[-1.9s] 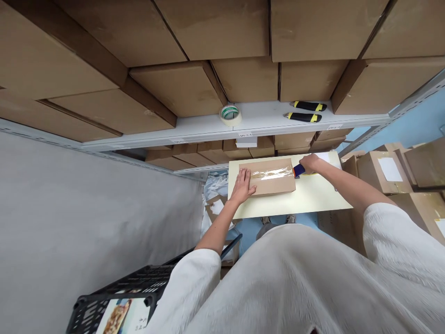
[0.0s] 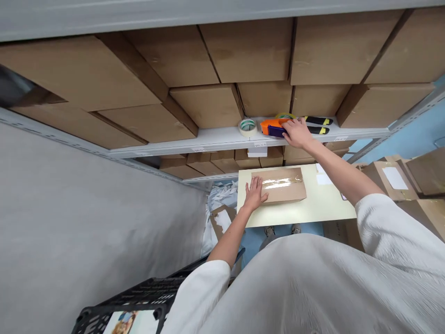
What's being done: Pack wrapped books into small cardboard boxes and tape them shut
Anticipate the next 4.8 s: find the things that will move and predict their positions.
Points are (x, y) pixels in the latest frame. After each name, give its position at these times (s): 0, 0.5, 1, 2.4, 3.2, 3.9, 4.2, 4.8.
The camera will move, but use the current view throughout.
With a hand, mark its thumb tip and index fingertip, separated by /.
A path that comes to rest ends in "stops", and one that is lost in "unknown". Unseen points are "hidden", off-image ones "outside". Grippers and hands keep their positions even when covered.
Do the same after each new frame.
white shipping label: (324, 179) (324, 179) (324, 179) (315, 181) (331, 180) (330, 180) (322, 174) (319, 164)
left hand: (266, 193)/(263, 178) (266, 194)/(263, 180) (295, 196)/(302, 187) (317, 193)/(317, 184) (322, 176)/(324, 173) (321, 175)/(324, 174) (315, 173)/(316, 169) (310, 164)/(315, 161)
right hand: (282, 136)/(280, 124) (290, 143)/(290, 127) (329, 198)/(326, 195) (327, 178)/(323, 173) (324, 175)/(325, 176) (326, 175)/(326, 175) (334, 171)/(331, 170) (345, 170)/(341, 168)

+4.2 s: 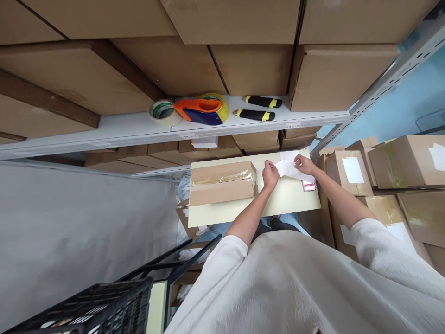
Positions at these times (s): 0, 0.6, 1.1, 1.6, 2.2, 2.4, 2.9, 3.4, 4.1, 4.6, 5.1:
small taped cardboard box: (222, 183) (222, 183) (222, 183) (222, 183) (222, 183) (223, 186) (223, 186) (223, 188) (220, 188) (235, 183) (298, 176)
white shipping label: (285, 168) (276, 158) (269, 158) (235, 172) (214, 187) (215, 188) (213, 189) (215, 190) (214, 192) (231, 185) (301, 172)
left hand: (273, 168)/(275, 164) (263, 160)/(268, 157) (260, 157)/(261, 155) (225, 172)/(223, 169) (209, 188)/(205, 181) (209, 190)/(208, 184) (211, 192)/(217, 186) (212, 196)/(218, 183) (209, 200)/(206, 184) (223, 192)/(221, 174) (285, 191)/(289, 169)
right hand: (296, 165)/(294, 163) (309, 164)/(306, 160) (278, 168)/(278, 156) (249, 166)/(255, 164) (235, 183)/(236, 177) (236, 184)/(234, 178) (231, 187)/(231, 181) (226, 195)/(234, 179) (241, 192)/(251, 177) (258, 189)/(270, 175) (311, 197)/(332, 168)

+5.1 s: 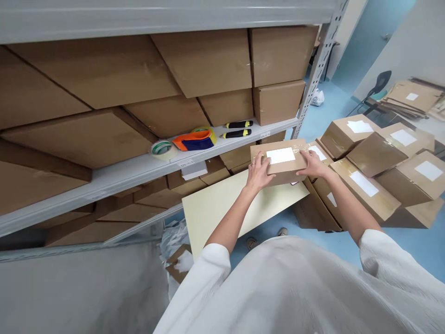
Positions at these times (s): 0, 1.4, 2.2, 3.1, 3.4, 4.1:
small taped cardboard box: (280, 161) (322, 134) (326, 137) stops
white shipping label: (280, 155) (322, 122) (329, 125) stops
left hand: (275, 176)/(272, 160) (303, 139)/(308, 129) (306, 149)/(303, 132) (307, 159)/(306, 139) (294, 159)/(296, 144) (255, 183)/(255, 174)
right hand: (295, 174)/(300, 151) (330, 140)/(346, 127) (329, 150)/(349, 131) (328, 154)/(345, 133) (312, 162)/(318, 143) (278, 186)/(277, 175)

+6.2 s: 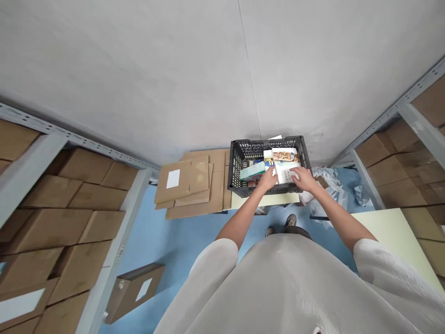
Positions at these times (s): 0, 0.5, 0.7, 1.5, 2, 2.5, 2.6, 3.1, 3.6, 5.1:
white book with brown cover illustration: (286, 164) (289, 159) (287, 159) (338, 172) (381, 241) (389, 257) (390, 255) (385, 248) (386, 243) (383, 234)
right hand: (292, 176)/(288, 170) (292, 171)/(287, 169) (295, 168)/(289, 165) (355, 177)/(368, 173) (395, 248)/(402, 260) (389, 273)/(397, 281) (391, 278)/(392, 279) (381, 275)/(382, 262) (384, 264)/(383, 257) (375, 246)/(374, 248)

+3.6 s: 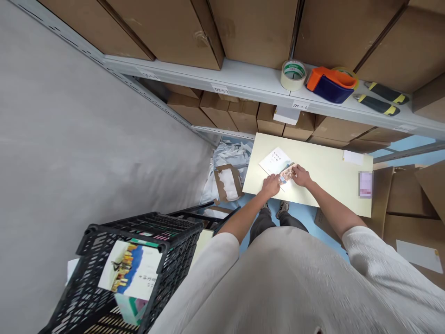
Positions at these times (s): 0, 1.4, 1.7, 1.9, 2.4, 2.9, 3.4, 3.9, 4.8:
white book with brown cover illustration: (279, 168) (274, 166) (275, 166) (273, 160) (271, 161) (272, 163) (268, 157) (270, 165) (267, 156)
left hand: (278, 183)/(279, 174) (266, 187)/(267, 172) (267, 184)/(268, 172) (268, 163)/(271, 160) (264, 163)/(260, 157) (268, 179)/(264, 166) (266, 153)/(265, 147) (259, 170)/(260, 160) (259, 177)/(261, 160)
right hand: (293, 177)/(290, 170) (280, 175)/(282, 174) (278, 173)/(282, 172) (273, 168)/(278, 167) (278, 175)/(279, 171) (277, 172)/(282, 169) (270, 166)/(270, 165) (275, 178)/(274, 174) (269, 181)/(268, 168)

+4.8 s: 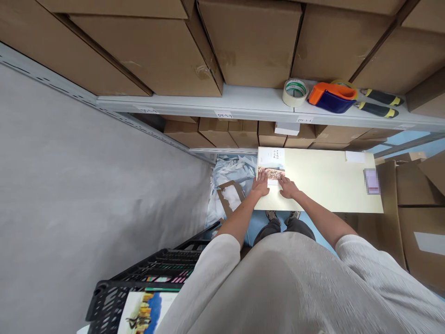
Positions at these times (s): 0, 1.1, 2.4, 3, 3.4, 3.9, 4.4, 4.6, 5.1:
orange and blue tape dispenser: (333, 96) (333, 96) (333, 96) (333, 96) (333, 96) (334, 101) (351, 143) (344, 163) (341, 178)
black and yellow utility knife: (378, 109) (378, 109) (353, 178) (351, 178) (351, 184) stops
left hand: (269, 189)/(268, 172) (283, 189)/(283, 180) (310, 203)/(311, 197) (310, 203)/(311, 197) (304, 195)/(306, 189) (296, 196)/(297, 191) (306, 193)/(308, 188) (311, 196)/(313, 191) (314, 201)/(316, 196)
right hand: (280, 192)/(276, 179) (364, 139)/(363, 130) (354, 186)/(355, 183) (352, 183)/(352, 181) (355, 128)/(351, 116) (340, 110)/(338, 99) (346, 157)/(345, 153) (341, 173)/(341, 170) (337, 186)/(338, 183)

